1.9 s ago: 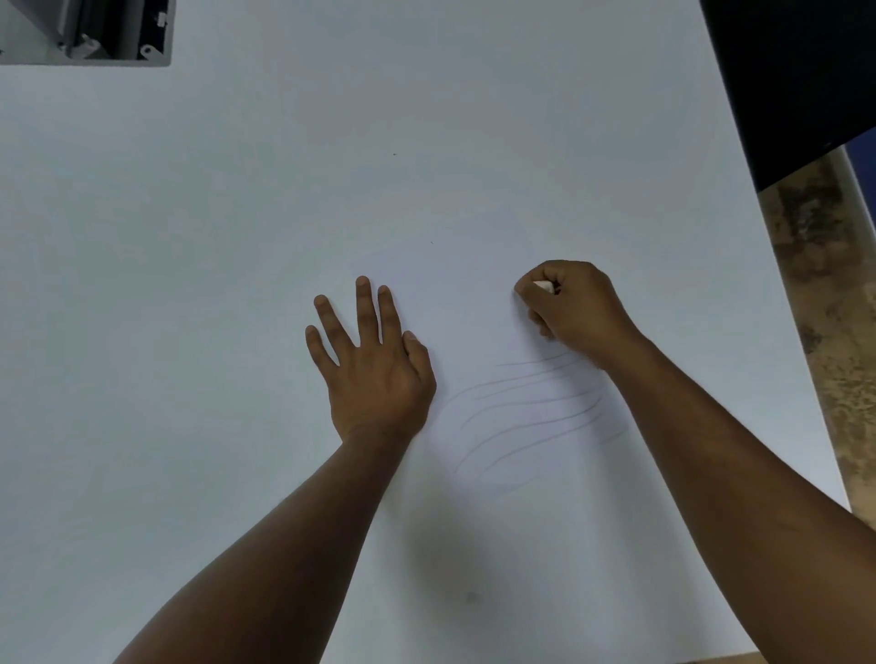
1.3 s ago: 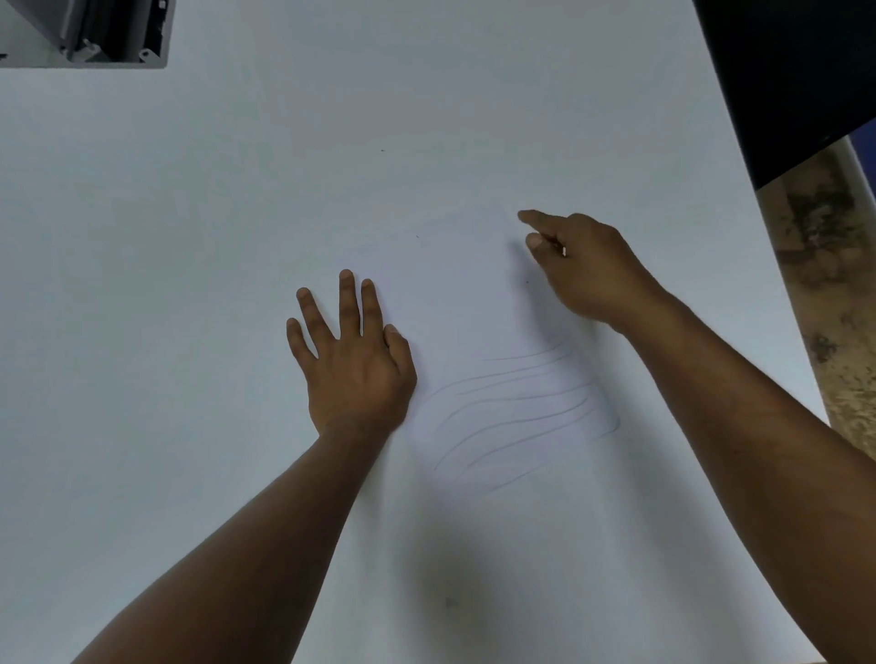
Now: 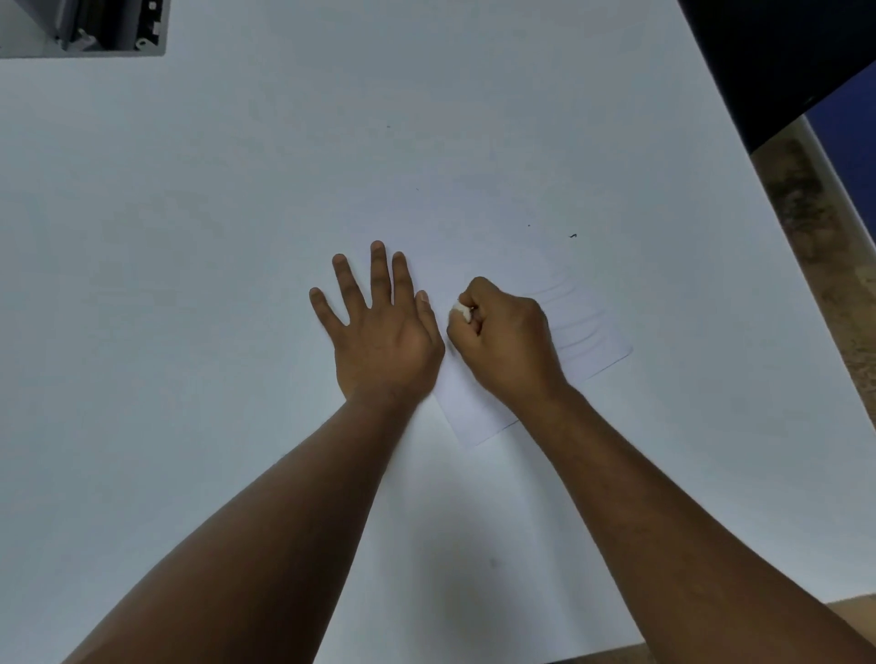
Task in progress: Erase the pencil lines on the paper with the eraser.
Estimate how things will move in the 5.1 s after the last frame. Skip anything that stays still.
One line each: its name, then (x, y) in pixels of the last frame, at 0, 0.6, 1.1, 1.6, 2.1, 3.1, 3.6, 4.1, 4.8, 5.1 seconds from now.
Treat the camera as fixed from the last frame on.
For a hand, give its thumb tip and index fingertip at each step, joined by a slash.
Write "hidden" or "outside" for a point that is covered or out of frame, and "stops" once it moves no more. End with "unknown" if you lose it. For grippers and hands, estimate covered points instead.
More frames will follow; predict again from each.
small white eraser: (461, 311) (470, 307) (541, 287) (597, 283) (551, 287) (515, 225) (506, 200) (467, 237) (496, 294) (494, 267)
sheet of white paper: (478, 304) (480, 302) (481, 303) (485, 299) (485, 300) (483, 301) (485, 292) (486, 295) (485, 289) (480, 261)
right hand: (460, 308)/(471, 319) (466, 305)/(475, 308) (538, 284)/(547, 294) (596, 276)/(602, 285) (553, 287)/(554, 290) (521, 225)/(524, 239) (508, 196)/(515, 212) (486, 243)/(482, 239) (491, 295)/(490, 300) (493, 265)/(490, 273)

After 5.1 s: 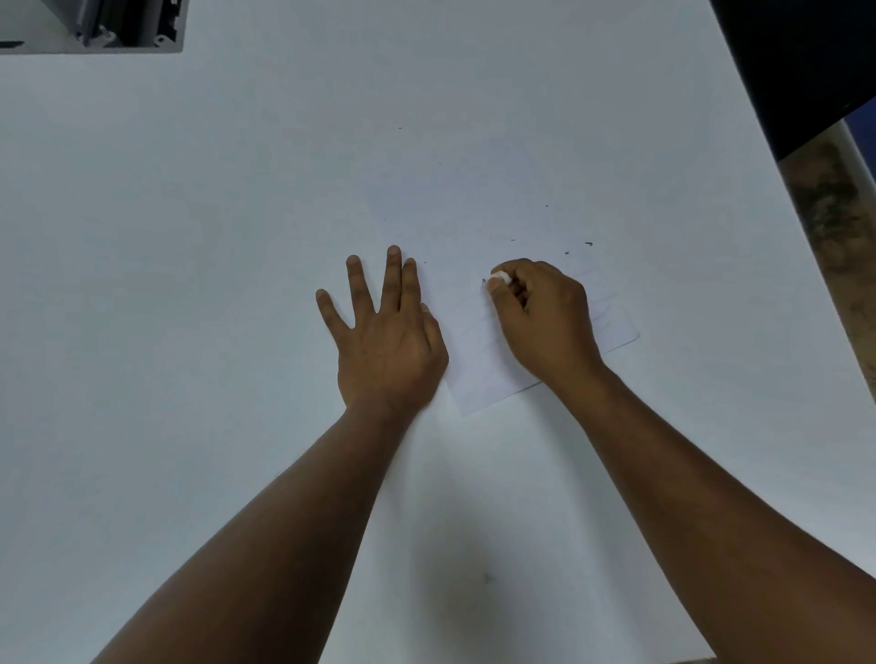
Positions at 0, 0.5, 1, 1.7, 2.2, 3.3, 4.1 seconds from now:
small white eraser: (501, 277) (485, 283) (481, 283) (497, 269) (529, 259) (557, 274) (580, 258)
left hand: (421, 306)/(402, 256) (424, 307)/(412, 258) (426, 310)/(414, 260) (428, 308)/(413, 258) (429, 309)/(416, 256) (493, 335)/(445, 260) (491, 334)/(442, 261)
right hand: (500, 275)/(497, 283) (492, 283)/(498, 304) (484, 280)/(493, 298) (500, 267)/(510, 289) (524, 256)/(537, 275) (566, 281)/(563, 287) (586, 261)/(584, 271)

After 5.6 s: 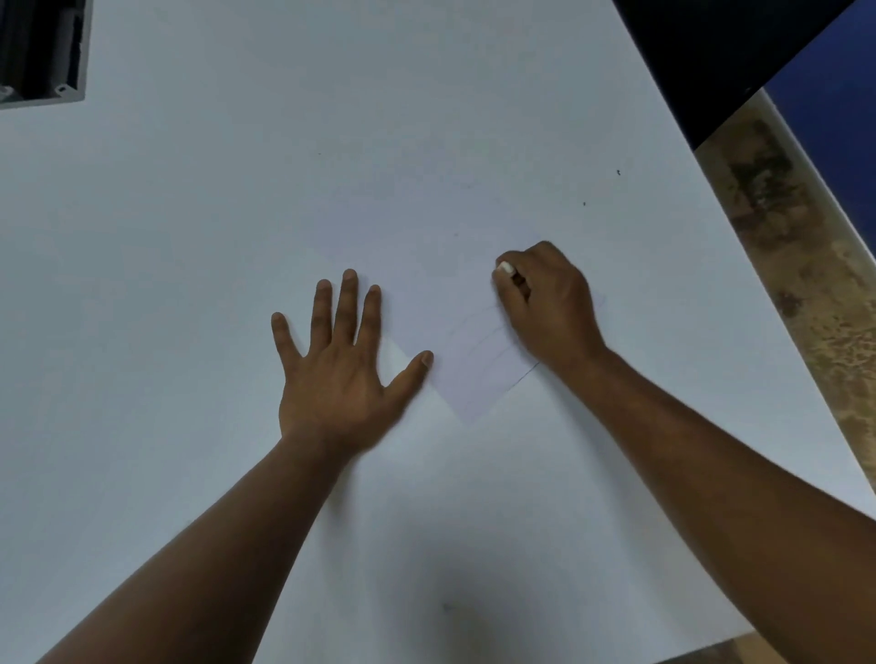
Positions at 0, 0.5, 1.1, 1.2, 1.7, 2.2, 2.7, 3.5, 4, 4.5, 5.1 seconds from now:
small white eraser: (506, 268) (407, 347) (523, 303) (495, 320) (426, 297) (508, 254) (531, 270) (490, 334) (433, 415) (424, 429) (444, 428)
sheet of white paper: (443, 272) (431, 294) (431, 292) (432, 292) (436, 295) (435, 294) (436, 294) (433, 295) (433, 287) stops
left hand: (420, 350)/(371, 283) (423, 364)/(378, 285) (424, 352)/(373, 285) (395, 326)/(352, 272) (389, 268)/(362, 225) (391, 269)/(364, 224) (391, 270)/(364, 225) (396, 271)/(369, 224) (396, 269)/(368, 226) (393, 268)/(367, 224) (389, 268)/(364, 227)
right hand: (507, 269)/(506, 277) (406, 349)/(410, 354) (522, 304)/(518, 306) (491, 321)/(489, 312) (431, 293)/(435, 304) (510, 250)/(508, 256) (535, 266)/(531, 272) (489, 331)/(488, 331) (453, 407)/(443, 413) (442, 419)/(434, 433) (456, 430)/(448, 435)

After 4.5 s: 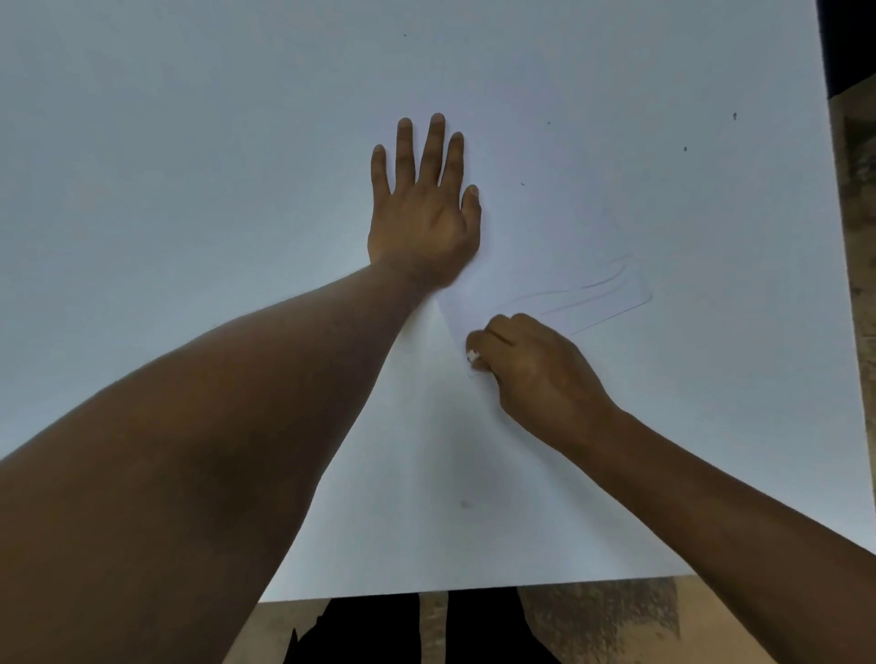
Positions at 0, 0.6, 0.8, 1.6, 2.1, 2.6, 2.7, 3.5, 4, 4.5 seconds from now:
small white eraser: (474, 356) (492, 358) (494, 254) (487, 275) (494, 243) (501, 273) (479, 265) (484, 317) (499, 323) (534, 329)
left hand: (468, 187)/(447, 132) (464, 187)/(444, 134) (464, 187)/(444, 135) (464, 187)/(444, 134) (467, 190)/(446, 136) (465, 189)/(444, 135) (466, 188)/(443, 135) (466, 185)/(443, 132) (469, 188)/(444, 132) (490, 194)/(445, 134)
right hand: (495, 350)/(481, 360) (503, 362)/(494, 365) (490, 258)/(493, 260) (504, 275)/(500, 285) (489, 247)/(495, 253) (496, 275)/(499, 282) (479, 270)/(485, 273) (490, 322)/(486, 323) (498, 327)/(494, 325) (569, 342)/(543, 334)

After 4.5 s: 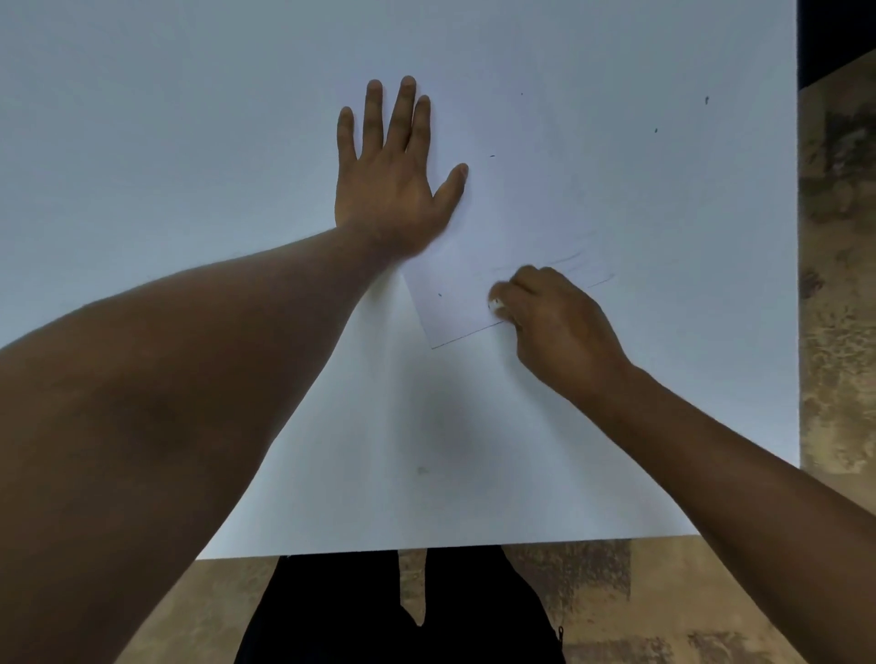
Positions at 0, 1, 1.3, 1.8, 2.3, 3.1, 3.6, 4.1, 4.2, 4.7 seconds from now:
small white eraser: (495, 304) (480, 253) (510, 282) (524, 291) (527, 253) (595, 243) (559, 255) (521, 269) (524, 269) (541, 272)
left hand: (457, 165)/(415, 100) (456, 168)/(414, 99) (461, 170)/(414, 101) (466, 171)/(415, 99) (452, 171)/(424, 103) (472, 200)/(452, 139) stops
right hand: (529, 317)/(503, 308) (509, 263)/(488, 260) (531, 289)/(509, 287) (548, 294)/(528, 290) (528, 253)/(526, 259) (595, 248)/(595, 247) (501, 267)/(505, 269) (521, 257)/(523, 263) (491, 271)/(495, 276) (544, 259)/(542, 269)

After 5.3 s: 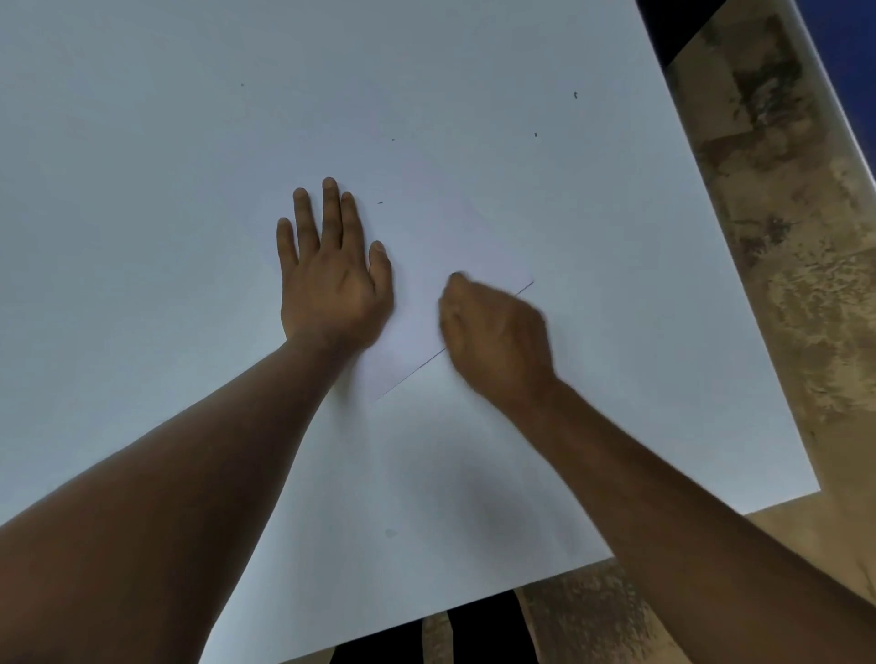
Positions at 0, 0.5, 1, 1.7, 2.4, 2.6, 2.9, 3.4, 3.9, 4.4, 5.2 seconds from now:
small white eraser: (491, 278) (521, 265) (523, 254) (563, 176) (526, 222) (501, 204) (397, 281) (487, 159) (476, 197) (437, 264) (325, 308)
left hand: (371, 244)/(335, 194) (369, 246)/(335, 195) (367, 247)/(334, 194) (367, 246)/(333, 194) (367, 246)/(333, 195) (367, 247)/(334, 196) (363, 244)/(333, 195) (361, 245)/(335, 196) (358, 246)/(336, 199) (334, 233)/(320, 195) (307, 309)/(280, 268)
right hand: (456, 293)/(458, 301) (522, 254)/(526, 269) (532, 252)/(529, 255) (569, 170)/(570, 172) (535, 218)/(536, 228) (503, 199)/(495, 203) (399, 274)/(400, 277) (491, 155)/(484, 155) (477, 191)/(492, 215) (440, 257)/(429, 264) (319, 304)/(337, 309)

